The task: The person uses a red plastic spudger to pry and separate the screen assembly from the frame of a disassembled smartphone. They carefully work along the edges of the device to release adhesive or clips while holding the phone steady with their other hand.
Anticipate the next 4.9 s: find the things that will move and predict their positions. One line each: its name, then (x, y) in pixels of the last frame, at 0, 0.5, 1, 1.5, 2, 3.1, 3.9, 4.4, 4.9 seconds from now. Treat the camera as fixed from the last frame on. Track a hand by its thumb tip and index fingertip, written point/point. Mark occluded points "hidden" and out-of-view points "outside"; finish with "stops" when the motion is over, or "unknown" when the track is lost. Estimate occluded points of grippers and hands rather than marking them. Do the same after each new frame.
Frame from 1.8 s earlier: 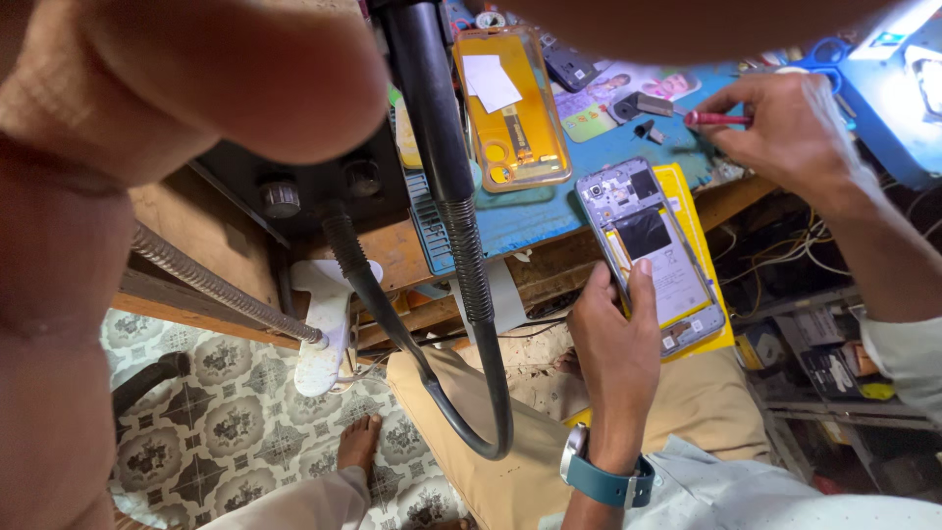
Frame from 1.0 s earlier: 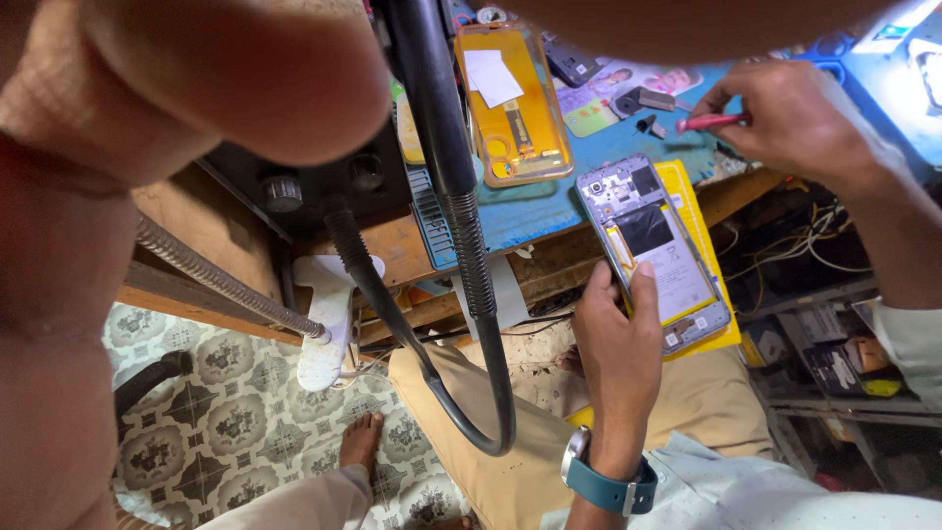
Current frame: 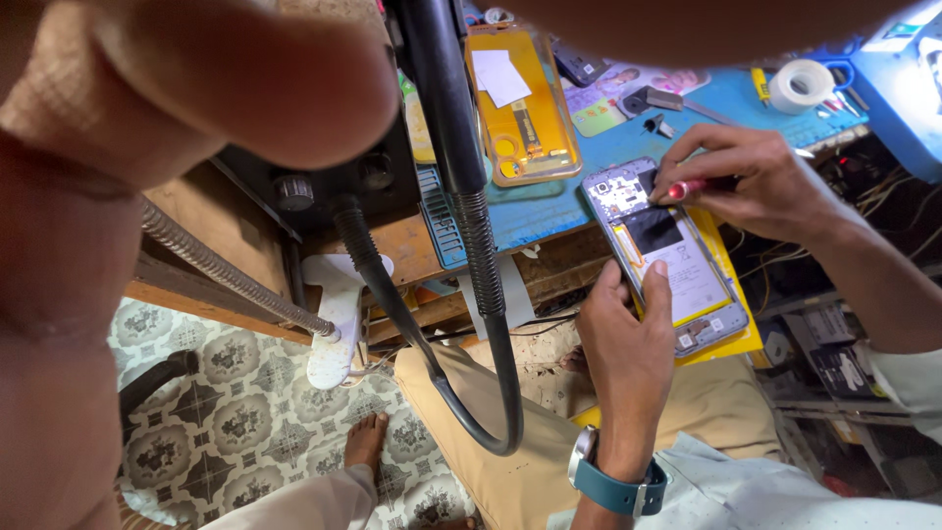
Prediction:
red spudger tool: (693, 188) (703, 190) (798, 104) (757, 148) (753, 148) (709, 140) (705, 143) (708, 139) (713, 143)
left hand: (663, 264)/(663, 265) (662, 262)/(662, 263) (660, 261)/(659, 267) (661, 261)/(661, 266) (663, 260)/(660, 266) (663, 258)/(662, 264) (661, 259)/(660, 276) stops
right hand: (672, 201)/(659, 193) (672, 202)/(652, 188) (762, 132)/(833, 53) (727, 171)/(825, 120) (719, 168)/(818, 117) (677, 182)/(738, 90) (669, 181)/(738, 82) (657, 176)/(736, 68) (670, 177)/(741, 79)

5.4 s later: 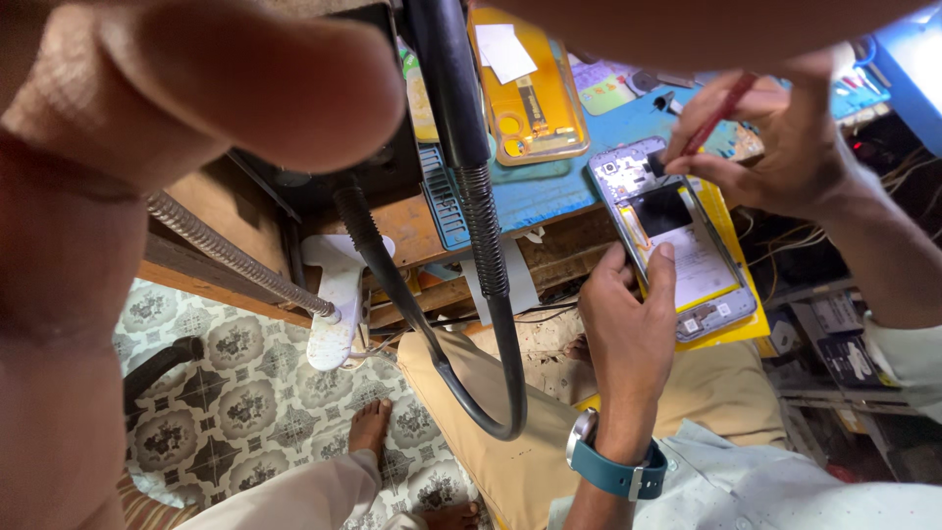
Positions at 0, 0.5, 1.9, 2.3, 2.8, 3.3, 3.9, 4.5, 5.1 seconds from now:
disassembled smartphone: (671, 240) (672, 239) (695, 269) (657, 235) (645, 232) stops
yellow padded envelope: (690, 246) (690, 245) (670, 249) (646, 239) (635, 241) stops
red spudger tool: (718, 115) (712, 125) (834, 118) (848, 85) (822, 96) (818, 79) (757, 103) (753, 107) (791, 94)
left hand: (667, 246)/(664, 265) (666, 247)/(662, 260) (678, 307)/(644, 291) (621, 266)/(621, 260) (648, 269)/(638, 259) stops
right hand: (668, 162)/(738, 56) (671, 165)/(737, 66) (793, 168)/(814, 168) (822, 117)/(886, 80) (796, 130)/(904, 78) (798, 102)/(908, 51) (741, 131)/(853, 61) (739, 134)/(839, 71) (745, 119)/(817, 44)

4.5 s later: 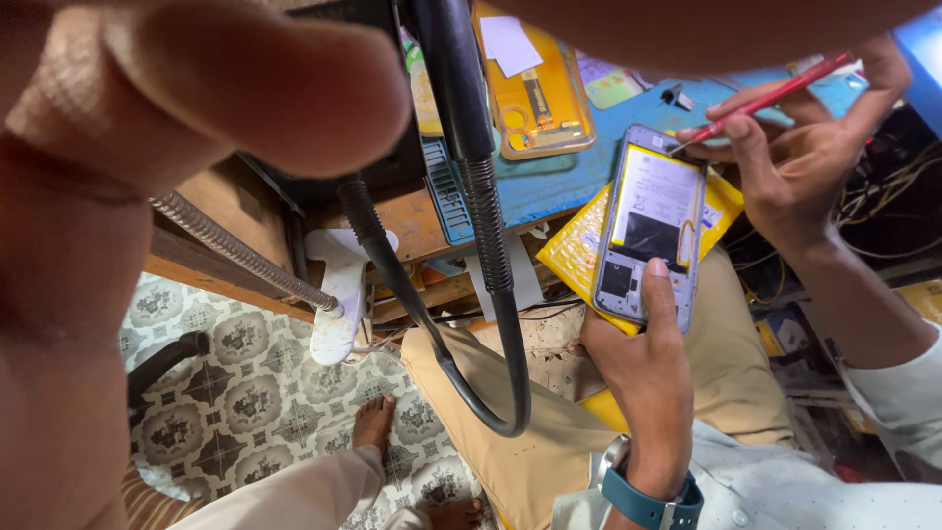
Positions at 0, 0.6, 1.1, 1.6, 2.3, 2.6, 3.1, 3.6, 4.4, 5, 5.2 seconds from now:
red spudger tool: (762, 102) (801, 88) (697, 148) (674, 122) (691, 133) (707, 96) (709, 158) (723, 136) (706, 116) (694, 101) (690, 103)
left hand: (654, 265)/(650, 258) (654, 264)/(650, 257) (658, 266)/(645, 256) (653, 270)/(646, 262) (655, 268)/(644, 261) (655, 267)/(646, 261) (657, 268)/(647, 255) (664, 266)/(652, 255) (646, 272)/(644, 265) (609, 275)/(630, 264) (612, 274)/(634, 266)
right hand: (748, 129)/(851, 65) (754, 113)/(829, 36) (687, 156)/(688, 143) (651, 145)/(649, 132) (661, 143)/(643, 127) (694, 115)/(675, 89) (653, 144)/(648, 127) (658, 129)/(651, 120) (747, 66)/(728, 78) (708, 89)/(776, 19) (692, 105)/(810, 3)

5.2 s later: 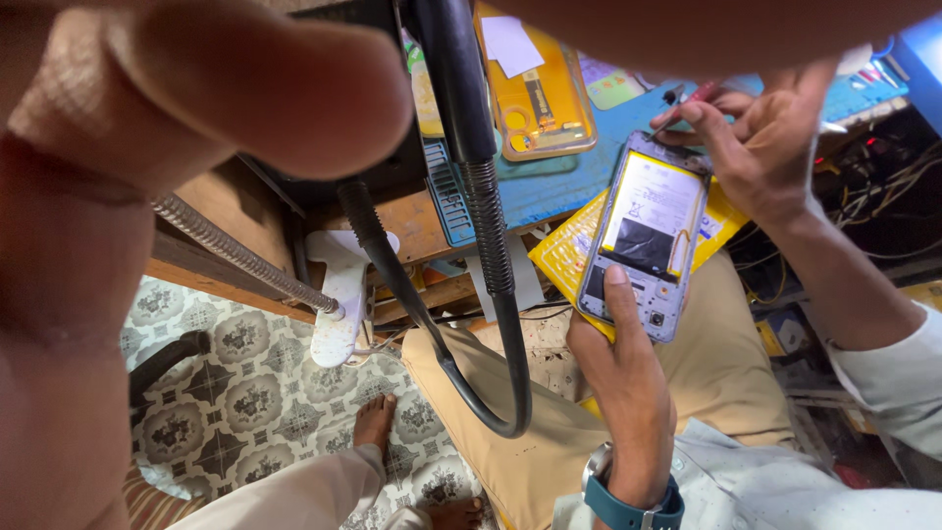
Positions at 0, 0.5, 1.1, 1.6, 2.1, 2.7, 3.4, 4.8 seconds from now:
disassembled smartphone: (645, 236) (645, 237) (645, 236) (647, 237) (647, 238) (648, 241) (646, 241) (755, 235)
yellow padded envelope: (639, 240) (639, 241) (641, 240) (643, 240) (643, 241) (643, 243) (640, 241) (722, 242)
red spudger tool: (692, 103) (695, 101) (689, 99) (668, 97) (672, 97) (689, 80) (683, 89) hidden
left hand: (613, 275)/(635, 267) (612, 276)/(635, 270) (613, 275)/(639, 271) (614, 274)/(640, 275) (616, 275)/(642, 273) (618, 275)/(637, 275) (614, 279)/(634, 274) (733, 313)/(722, 291)
right hand: (694, 106)/(814, 3) (700, 113)/(833, 20) (693, 112)/(788, 23) (656, 118)/(663, 89) (660, 118)/(674, 100) (664, 120)/(743, 9) (659, 122)/(733, 15) (835, 202)/(792, 188)

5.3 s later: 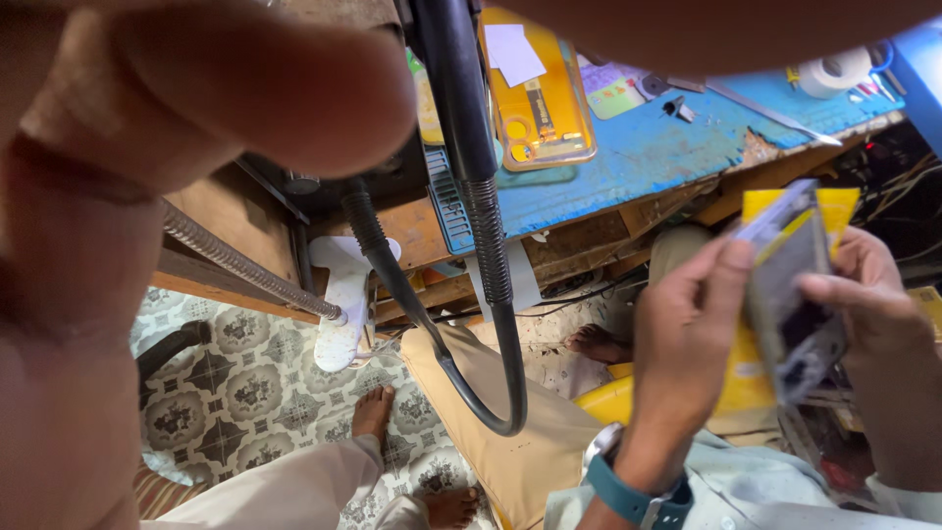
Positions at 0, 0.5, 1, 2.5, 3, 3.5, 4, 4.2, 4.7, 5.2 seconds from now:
disassembled smartphone: (787, 290) (766, 290) (764, 292) (754, 280) (725, 278) (702, 238) (690, 234) (692, 233) (688, 232) (682, 234)
yellow padded envelope: (773, 299) (755, 290) (748, 293) (733, 284) (702, 287) (684, 247) (677, 243) (678, 241) (674, 238) (667, 240)
red spudger tool: hidden hidden hidden (794, 166) (796, 213) (906, 53) (846, 67) (825, 72) (779, 83) (757, 81)
left hand: (738, 257)/(745, 238) (710, 247)/(728, 243) (723, 250)/(740, 239) (726, 284)/(739, 278) (697, 294)/(701, 283) (692, 261)/(690, 249) (680, 252)/(680, 249) (683, 250)/(681, 245) (680, 253)/(679, 248) (673, 255)/(673, 248)
right hand: (817, 283)/(784, 256) (781, 289)/(758, 242) (783, 268)/(753, 222) (760, 183)/(731, 201) (766, 238)/(743, 247) (845, 75)/(873, 55) (788, 95)/(930, 33) (793, 86)/(929, 27) (787, 87)/(891, 19) (722, 109)/(732, 90)

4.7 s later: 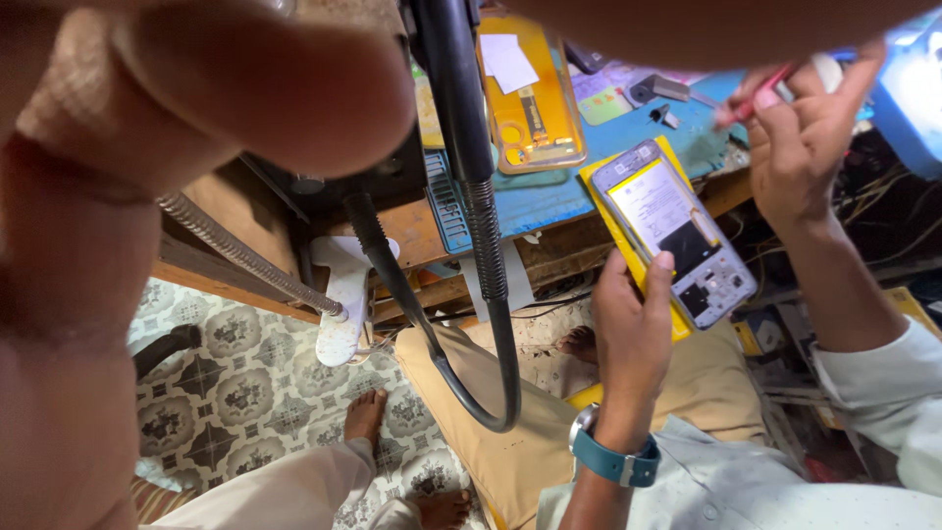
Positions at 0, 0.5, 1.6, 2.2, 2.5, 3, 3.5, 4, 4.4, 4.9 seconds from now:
disassembled smartphone: (674, 234) (668, 236) (665, 294) (672, 264) stops
yellow padded envelope: (661, 240) (654, 243) (652, 300) (659, 270) stops
red spudger tool: (760, 93) (739, 90) (680, 122) (690, 146) (720, 158) (711, 167) (736, 132) (689, 174) (663, 181) (669, 208)
left hand: (667, 255)/(666, 250) (660, 257)/(660, 250) (658, 321)/(656, 307) (665, 286)/(661, 274) (666, 281)/(662, 271) (669, 282)/(661, 269) (668, 277)/(667, 267) stops
right hand: (766, 96)/(861, 34) (706, 117)/(716, 99) (650, 147)/(643, 131) (667, 159)/(671, 145) (681, 169)/(679, 159) (676, 170)/(674, 161) (699, 155)/(689, 138) (665, 176)/(666, 160) (647, 191)/(632, 178) (659, 191)/(629, 182)

